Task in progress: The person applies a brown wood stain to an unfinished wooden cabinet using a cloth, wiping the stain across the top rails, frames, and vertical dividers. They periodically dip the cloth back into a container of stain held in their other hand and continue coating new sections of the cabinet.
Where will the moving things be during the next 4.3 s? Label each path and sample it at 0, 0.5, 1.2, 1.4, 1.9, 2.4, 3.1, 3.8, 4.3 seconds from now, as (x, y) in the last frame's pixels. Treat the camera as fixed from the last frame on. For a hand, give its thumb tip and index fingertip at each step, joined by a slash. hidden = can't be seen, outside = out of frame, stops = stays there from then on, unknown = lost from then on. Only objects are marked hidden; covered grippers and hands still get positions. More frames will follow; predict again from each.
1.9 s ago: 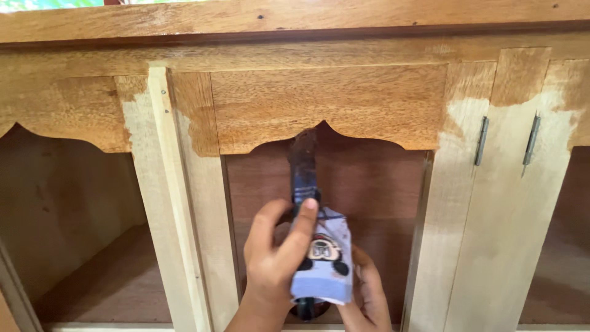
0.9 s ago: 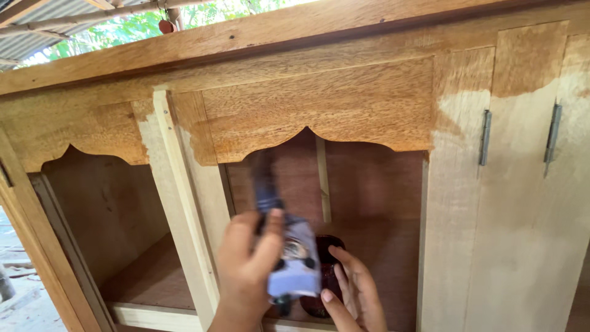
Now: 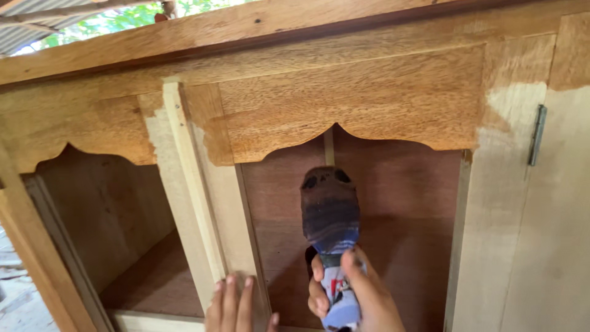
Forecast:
brush wrapped in a blue cartoon sock: (334, 251) (319, 209) (299, 235) (282, 226) (282, 235) (270, 243) (283, 239) (304, 246) (307, 233)
left hand: (276, 305)/(247, 278) (282, 301)/(252, 278) (284, 308)/(252, 285) (284, 310)/(255, 287) (283, 309)/(254, 287) (279, 306)/(253, 293) (284, 311)/(257, 287) (286, 307)/(257, 283) (294, 306)/(259, 278)
right hand: (355, 254)/(330, 246) (326, 211)/(308, 212) (306, 234)/(291, 234) (285, 232)/(273, 231) (291, 237)/(279, 236) (284, 222)/(279, 272) (297, 217)/(287, 264) (313, 225)/(306, 268) (320, 205)/(311, 246)

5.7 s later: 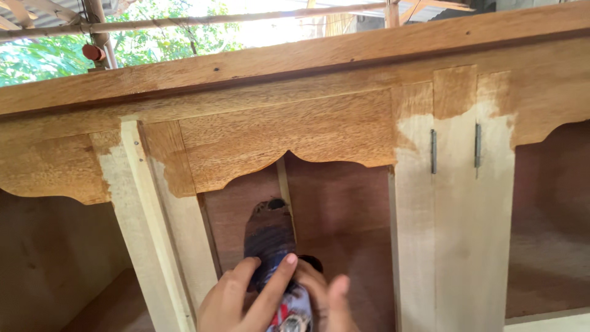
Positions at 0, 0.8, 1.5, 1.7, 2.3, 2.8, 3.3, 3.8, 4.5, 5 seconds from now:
brush wrapped in a blue cartoon sock: (278, 272) (140, 235) (65, 255) (121, 223) (192, 222) (194, 239) (221, 237) (235, 245) (211, 210) (205, 162)
left hand: (273, 284)/(292, 255) (168, 214)/(126, 193) (97, 221)/(50, 198) (144, 197)/(105, 175) (185, 226)/(177, 189) (185, 240)/(171, 196) (217, 239)/(205, 199) (238, 248)/(235, 231) (216, 217)/(210, 186) (206, 164)/(203, 150)
right hand: (346, 283)/(288, 271) (287, 314)/(335, 252) (287, 315)/(331, 255) (282, 315)/(332, 257) (298, 306)/(344, 268) (272, 327)/(309, 286) outside/(280, 283) (263, 329)/(285, 280) (270, 310)/(290, 271) (256, 312)/(273, 271)

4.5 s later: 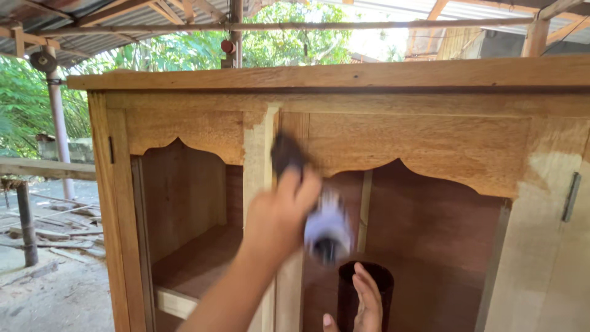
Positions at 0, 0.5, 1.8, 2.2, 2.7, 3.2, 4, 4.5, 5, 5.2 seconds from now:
brush wrapped in a blue cartoon sock: (311, 198) (315, 155) (206, 176) (232, 228) (313, 255) (318, 184) (250, 214) (285, 200) (310, 279) (351, 304)
dark red stain can: (363, 297) (363, 297) (363, 297) (363, 297) (363, 297) (363, 297) (363, 298) (363, 301) (367, 307) outside
left hand: (312, 205)/(315, 177) (316, 157)/(317, 145) (217, 174)/(225, 150) (255, 212)/(254, 182) (311, 259)/(323, 236) (313, 191)/(315, 174) (276, 200)/(274, 190) (293, 205)/(296, 176) (335, 282)/(321, 251) (354, 318)/(361, 294)
right hand: (331, 307)/(359, 277) (318, 304)/(342, 272) (379, 319)/(449, 314) (369, 318)/(440, 322) (360, 309)/(423, 306) (361, 299)/(420, 281) (342, 307)/(397, 278) (339, 307)/(399, 279) (340, 320)/(383, 279) outside/(391, 299)

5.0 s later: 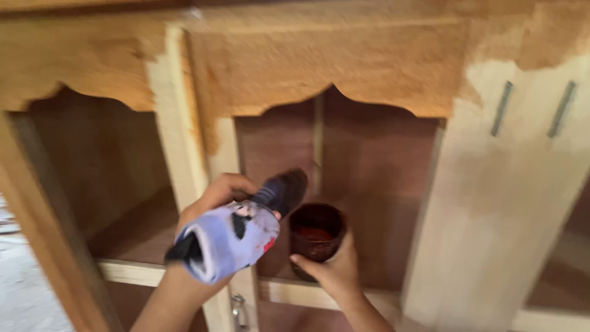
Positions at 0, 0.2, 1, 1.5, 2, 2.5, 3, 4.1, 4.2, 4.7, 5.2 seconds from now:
brush wrapped in a blue cartoon sock: (249, 223) (293, 240) (435, 283) (526, 276) (567, 272) outside outside outside outside outside outside
dark red stain can: (317, 240) (325, 264) (450, 331) outside outside outside outside outside outside outside outside
left hand: (275, 223)/(259, 194) (296, 252)/(302, 229) (458, 314)/(462, 268) (530, 263)/(537, 256) outside/(575, 252) outside outside outside outside outside outside
right hand: (294, 256)/(332, 213) (295, 288)/(338, 229) (455, 331)/(477, 296) outside outside outside outside outside outside outside outside

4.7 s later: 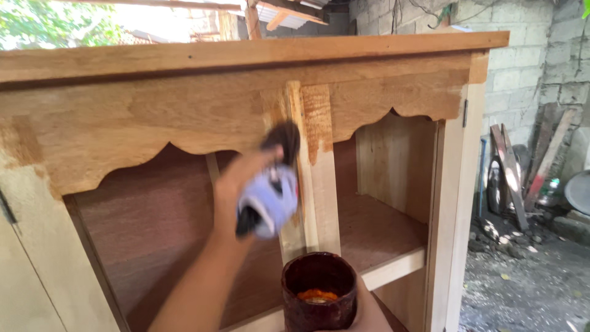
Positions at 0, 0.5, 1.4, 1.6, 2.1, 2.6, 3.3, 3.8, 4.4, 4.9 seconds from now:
brush wrapped in a blue cartoon sock: (274, 180) (242, 277) (258, 315) (234, 304) (244, 177) (287, 296) (261, 173) (285, 242) (266, 231) (251, 190)
dark red stain can: (319, 293) outside outside outside (323, 314) outside (360, 329) (360, 318) (358, 316) (361, 320)
left hand: (282, 187)/(277, 154) (267, 298)/(257, 267) (273, 331)/(267, 308) (246, 299)/(251, 283) (269, 174)/(258, 151) (283, 315)/(291, 269) (280, 179)/(257, 150) (300, 257)/(297, 214) (269, 231)/(281, 216) (255, 185)/(251, 168)
right hand: (313, 330)/(324, 256) outside/(317, 309) outside/(303, 317) outside/(304, 294) outside/(331, 268) outside/(372, 289) outside/(366, 287) outside/(366, 276) outside/(363, 275) outside/(371, 277)

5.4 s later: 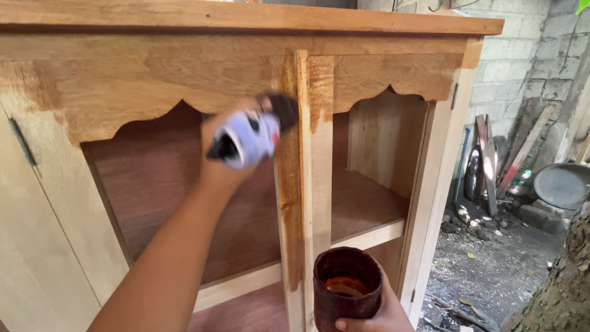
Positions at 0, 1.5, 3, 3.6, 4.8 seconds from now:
brush wrapped in a blue cartoon sock: (254, 131) (288, 316) outside (302, 163) outside
dark red stain can: (347, 290) (363, 325) (371, 317) (375, 309) (315, 317)
left hand: (267, 143)/(258, 125) (288, 318)/(297, 298) outside (294, 161)/(297, 133) (255, 325)/(246, 309)
right hand: (339, 321)/(354, 253) outside/(368, 290) outside/(378, 281) outside/(382, 277) outside/(297, 297)

